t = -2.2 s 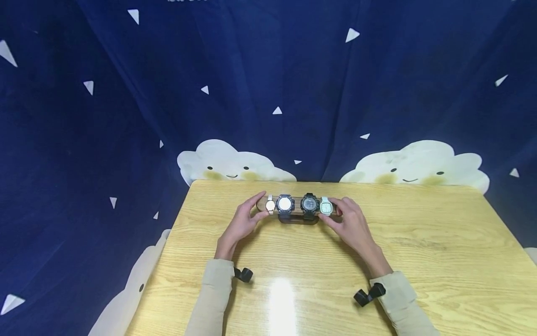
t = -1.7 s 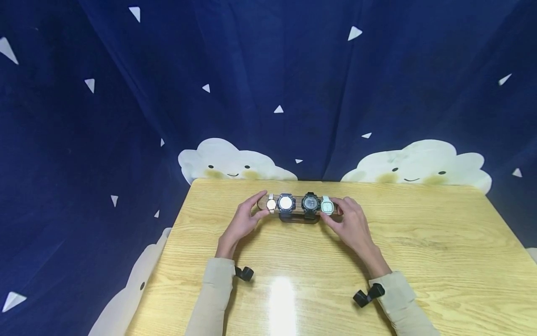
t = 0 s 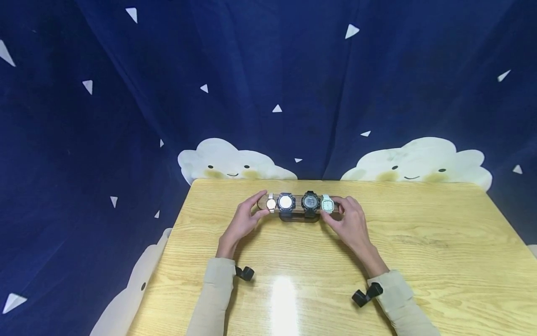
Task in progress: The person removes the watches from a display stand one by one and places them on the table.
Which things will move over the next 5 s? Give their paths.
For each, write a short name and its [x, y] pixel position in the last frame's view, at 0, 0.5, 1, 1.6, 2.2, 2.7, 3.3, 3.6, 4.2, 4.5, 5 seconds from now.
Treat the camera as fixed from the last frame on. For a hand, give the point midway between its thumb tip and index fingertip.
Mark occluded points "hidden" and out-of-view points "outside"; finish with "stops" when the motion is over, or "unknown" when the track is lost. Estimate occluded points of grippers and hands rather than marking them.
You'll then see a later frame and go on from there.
mint green digital watch: [327, 204] [327, 205] [327, 205] [329, 204] [333, 204] [335, 204] [336, 204] [338, 204] [340, 203] stops
right hand: [328, 206] [327, 207] [328, 206] [331, 206] [334, 206] [337, 206] [339, 206] [341, 207] [342, 206] stops

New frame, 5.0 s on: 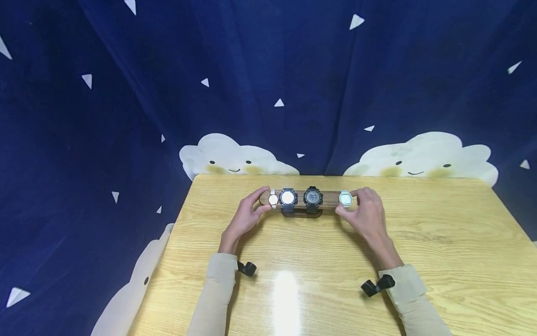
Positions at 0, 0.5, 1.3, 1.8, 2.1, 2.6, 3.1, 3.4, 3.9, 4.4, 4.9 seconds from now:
mint green digital watch: [346, 199] [346, 198] [356, 195] [360, 195] [362, 197] stops
right hand: [348, 201] [349, 200] [358, 197] [361, 197] [364, 197] [366, 199] [367, 198] [365, 199] [365, 202] [366, 202] [367, 208]

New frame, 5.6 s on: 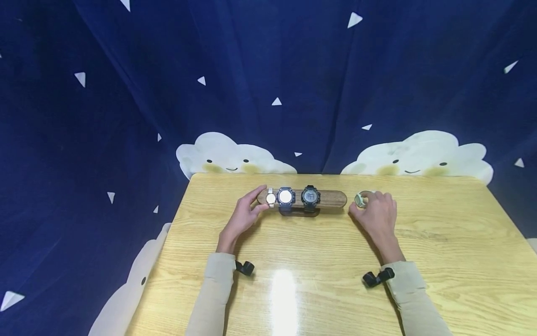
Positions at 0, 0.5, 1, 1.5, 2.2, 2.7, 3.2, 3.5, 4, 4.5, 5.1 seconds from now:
right hand: [360, 200] [362, 194] [354, 191] [336, 196] [326, 197] [319, 200] [316, 200] stops

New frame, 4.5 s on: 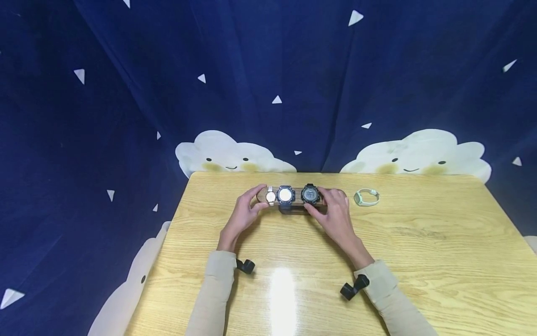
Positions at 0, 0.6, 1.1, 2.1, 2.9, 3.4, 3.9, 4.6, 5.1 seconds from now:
black digital watch: [310, 194] [310, 195] [311, 195] [316, 194] [319, 195] [322, 194] [327, 195] [333, 195] [338, 195]
right hand: [313, 197] [313, 197] [314, 198] [319, 198] [323, 199] [325, 199] [331, 200] [337, 200] [341, 199]

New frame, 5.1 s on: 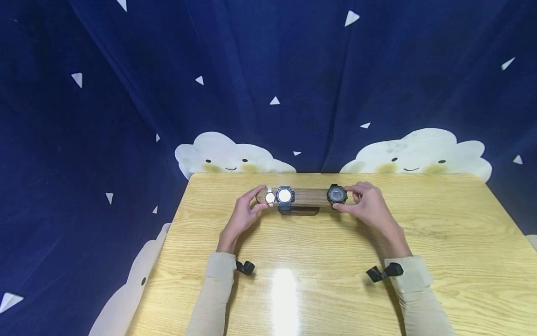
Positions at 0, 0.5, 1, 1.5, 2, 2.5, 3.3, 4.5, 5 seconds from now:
black digital watch: [337, 195] [340, 193] [344, 192] [349, 190] [356, 189] [362, 188] [372, 188] [385, 192] [392, 195]
right hand: [341, 200] [344, 198] [347, 196] [353, 194] [358, 193] [365, 192] [374, 192] [388, 193] [394, 197]

